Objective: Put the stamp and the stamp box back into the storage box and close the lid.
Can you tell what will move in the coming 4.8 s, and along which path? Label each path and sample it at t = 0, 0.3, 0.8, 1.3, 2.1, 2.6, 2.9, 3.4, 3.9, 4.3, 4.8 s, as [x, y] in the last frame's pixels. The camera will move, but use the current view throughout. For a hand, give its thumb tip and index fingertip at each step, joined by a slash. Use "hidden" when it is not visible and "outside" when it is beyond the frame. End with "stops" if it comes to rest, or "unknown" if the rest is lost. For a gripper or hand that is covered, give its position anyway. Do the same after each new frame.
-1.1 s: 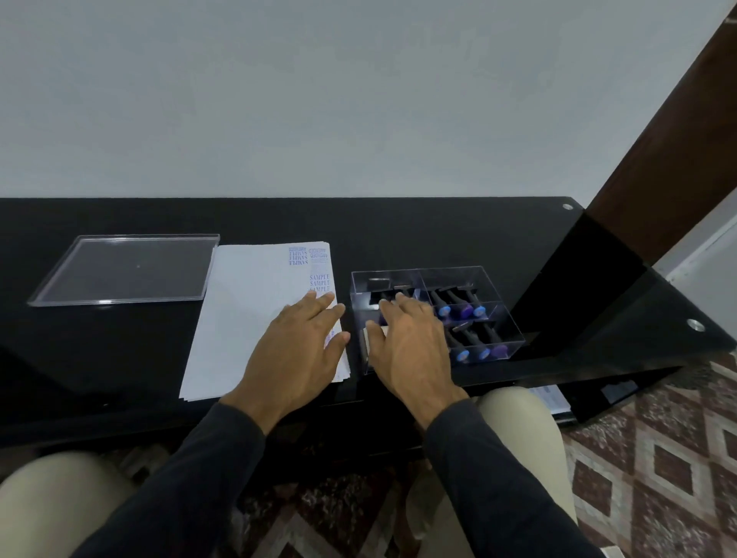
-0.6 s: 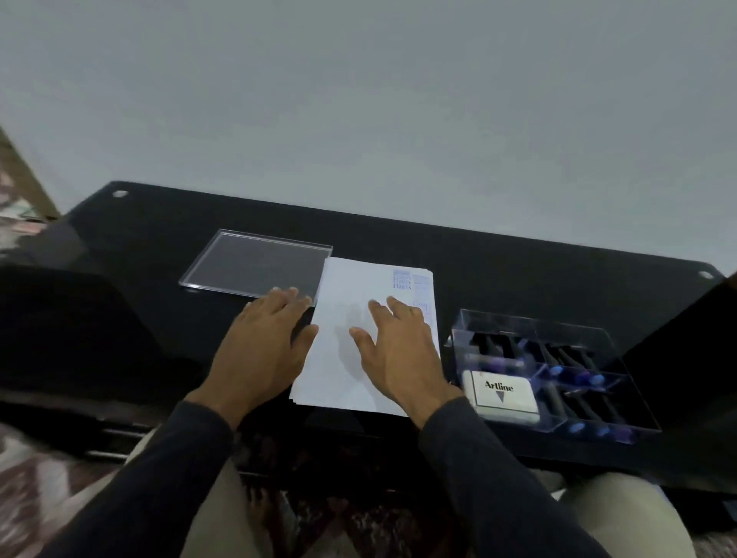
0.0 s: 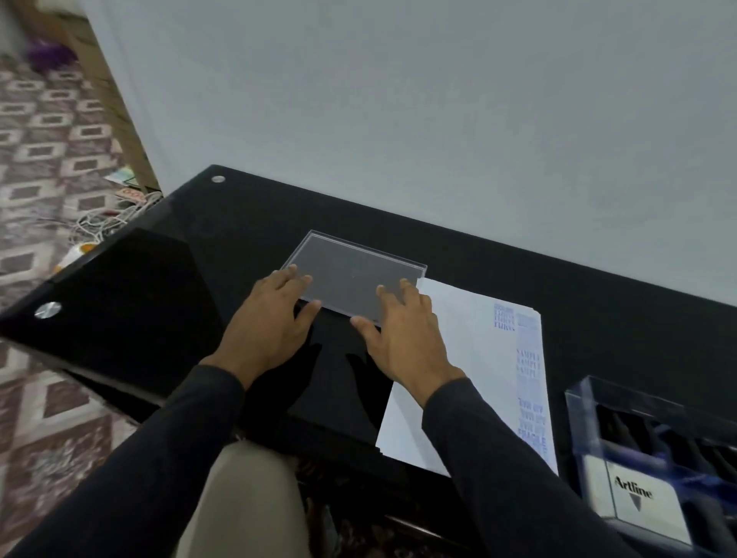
clear plastic lid: [349, 276] [349, 276] [349, 276] [369, 294] [610, 411] [693, 467] [686, 465] [684, 466] [700, 470] [709, 467] [675, 371]
clear storage box with stamps: [668, 477] [668, 477] [668, 477] [668, 477] [668, 477] [668, 477] [668, 477] [668, 477] [668, 477] [667, 468] [647, 381]
left hand: [315, 301]/[306, 273] [312, 278]/[303, 255] [317, 273]/[305, 255] [333, 281]/[319, 261] [579, 366]/[535, 317] [659, 425]/[605, 359] [657, 429]/[603, 364] [655, 434]/[603, 365] outside/[638, 408] [707, 548]/[643, 406] [666, 427]/[610, 331]
right hand: [356, 314]/[383, 284] [365, 295]/[394, 276] [364, 291]/[393, 285] [399, 290]/[424, 286] [663, 405]/[692, 416] outside outside outside outside outside [704, 435]/outside

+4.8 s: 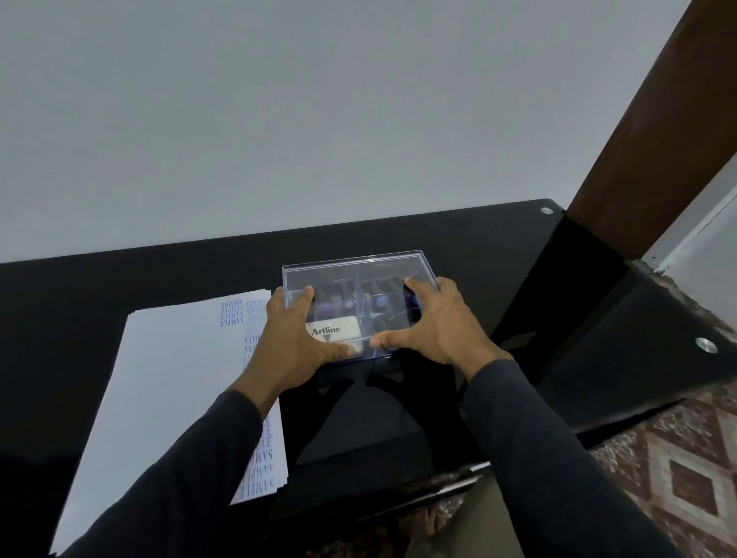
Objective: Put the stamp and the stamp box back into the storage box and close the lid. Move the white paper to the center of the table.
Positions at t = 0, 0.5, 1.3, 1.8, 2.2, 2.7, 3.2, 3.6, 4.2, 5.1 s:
clear plastic lid: [360, 295] [336, 239] [333, 220] stops
clear storage box with stamps: [360, 309] [337, 255] [334, 235] stops
stack of stamped white paper: [184, 403] [184, 403] [184, 403] [184, 403] [184, 403] [184, 403] [194, 397] [194, 394] [193, 349] [201, 298]
left hand: [357, 348]/[307, 284] [329, 278]/[291, 234] [325, 255]/[292, 216] [298, 287]/[271, 245] [197, 393]/[176, 349] [116, 484]/[100, 451] [124, 465]/[84, 466] [126, 450]/[111, 443] [104, 398]/[124, 389] [121, 324]/[111, 330]
right hand: [373, 342]/[409, 277] [347, 267]/[381, 230] [346, 245]/[374, 211] [335, 262]/[359, 227] [245, 366]/[279, 308] [168, 494]/[214, 420] [219, 451]/[277, 410] [232, 442]/[259, 410] [254, 371]/[251, 376] [246, 306]/[254, 310]

